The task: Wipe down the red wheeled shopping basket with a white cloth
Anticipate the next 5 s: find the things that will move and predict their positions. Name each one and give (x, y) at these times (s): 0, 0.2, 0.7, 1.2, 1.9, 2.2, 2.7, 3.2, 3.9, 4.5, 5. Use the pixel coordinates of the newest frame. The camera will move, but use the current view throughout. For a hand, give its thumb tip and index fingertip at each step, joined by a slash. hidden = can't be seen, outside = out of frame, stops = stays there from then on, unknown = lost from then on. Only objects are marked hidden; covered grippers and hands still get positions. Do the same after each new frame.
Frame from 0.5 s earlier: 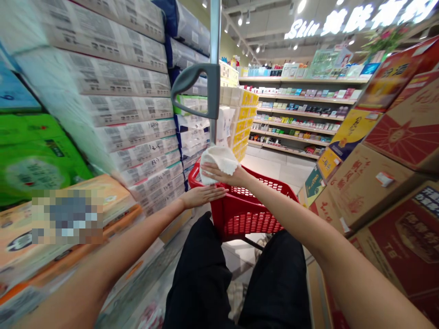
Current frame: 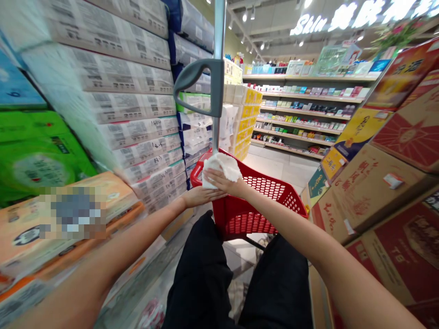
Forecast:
white cloth: (222, 171) (221, 158) (221, 170) (221, 154) (241, 181) (247, 194) (243, 214) (245, 234) (265, 224) (244, 204) (269, 213)
left hand: (208, 194)/(226, 196) (209, 193)/(227, 196) (209, 194)/(226, 196) (209, 194)/(225, 196) (228, 204)/(232, 194) (232, 188)/(241, 186) (246, 206)/(248, 206) (226, 213)/(224, 225) (244, 226)/(250, 211) (219, 207)/(229, 189) (220, 206)/(230, 190)
right hand: (218, 180)/(204, 177) (222, 170)/(204, 170) (218, 180)/(203, 178) (218, 168)/(202, 163) (244, 180)/(245, 163) (257, 178)/(249, 179) (245, 207)/(246, 195) (272, 223)/(266, 222) (273, 218)/(265, 211) (242, 213)/(234, 195) (260, 220)/(258, 200)

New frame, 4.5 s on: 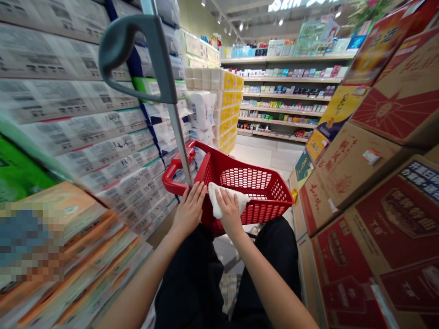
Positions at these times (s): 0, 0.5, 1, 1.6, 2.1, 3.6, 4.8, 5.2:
white cloth: (227, 199) (255, 205) (226, 199) (225, 200) (249, 204) (236, 202) (244, 204) (232, 201)
right hand: (226, 209)/(216, 190) (246, 213)/(243, 193) (225, 211)/(216, 192) (219, 209)/(213, 189) (244, 213)/(238, 195) (233, 211)/(226, 193) (237, 212)/(232, 192) (229, 212)/(222, 193)

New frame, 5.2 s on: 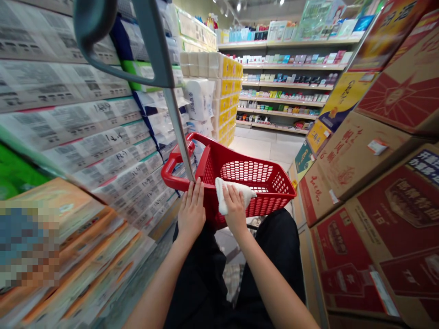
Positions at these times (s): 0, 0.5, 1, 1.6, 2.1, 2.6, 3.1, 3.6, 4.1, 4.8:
white cloth: (234, 195) (228, 195) (258, 198) (234, 195) (223, 193) (261, 198) (223, 193) (240, 196) (251, 198) (230, 194)
right hand: (231, 206)/(224, 187) (223, 204)/(216, 183) (254, 209)/(247, 190) (231, 206)/(223, 186) (217, 203)/(212, 183) (256, 209)/(250, 189) (220, 204)/(211, 185) (233, 205)/(227, 185) (248, 208)/(241, 189) (228, 207)/(219, 186)

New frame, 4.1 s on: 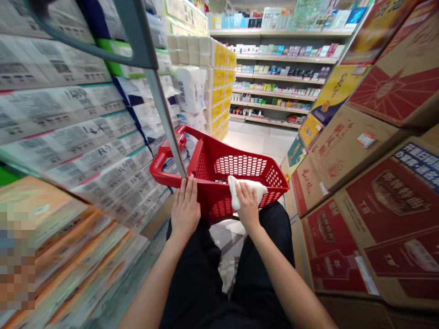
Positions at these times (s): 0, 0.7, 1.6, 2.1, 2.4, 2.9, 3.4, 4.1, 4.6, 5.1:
white cloth: (246, 192) (225, 189) (238, 191) (214, 188) (237, 191) (218, 190) (254, 193) (241, 191) (217, 189) (256, 193)
right hand: (243, 202)/(236, 184) (223, 201)/(214, 181) (235, 201)/(228, 182) (208, 197)/(201, 175) (234, 202)/(227, 182) (212, 200)/(206, 178) (249, 204)/(243, 184) (239, 204)/(231, 184) (210, 196)/(204, 176) (251, 202)/(245, 185)

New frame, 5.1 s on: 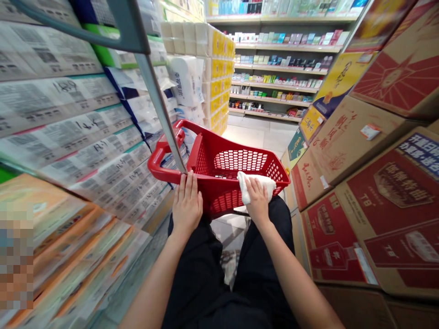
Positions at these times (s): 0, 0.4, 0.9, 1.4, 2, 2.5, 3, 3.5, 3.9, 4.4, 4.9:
white cloth: (256, 187) (211, 183) (253, 187) (214, 183) (236, 187) (236, 186) (220, 184) (245, 186) (231, 187) (247, 187) (214, 184)
right hand: (251, 197)/(245, 179) (202, 191)/(196, 171) (248, 197)/(243, 179) (206, 192)/(200, 173) (228, 197)/(223, 175) (233, 199)/(225, 177) (213, 195)/(207, 172) (239, 197)/(233, 177) (223, 198)/(219, 174) (242, 197)/(236, 177) (207, 196)/(203, 172)

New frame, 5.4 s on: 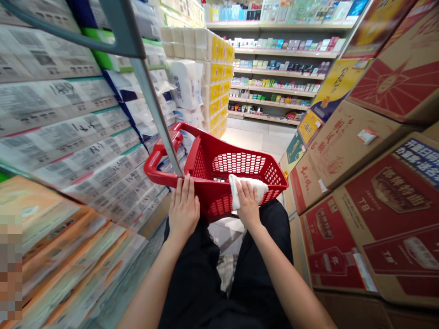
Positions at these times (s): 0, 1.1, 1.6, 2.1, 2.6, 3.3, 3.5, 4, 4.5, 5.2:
white cloth: (247, 191) (230, 189) (249, 193) (214, 187) (250, 191) (210, 188) (214, 187) (251, 190) (219, 188) (246, 191)
right hand: (243, 205)/(237, 182) (225, 202)/(219, 179) (239, 205)/(237, 181) (204, 197)/(200, 177) (245, 203)/(239, 182) (199, 196)/(194, 174) (208, 197)/(201, 177) (246, 203)/(240, 183) (212, 201)/(205, 176) (242, 203)/(235, 182)

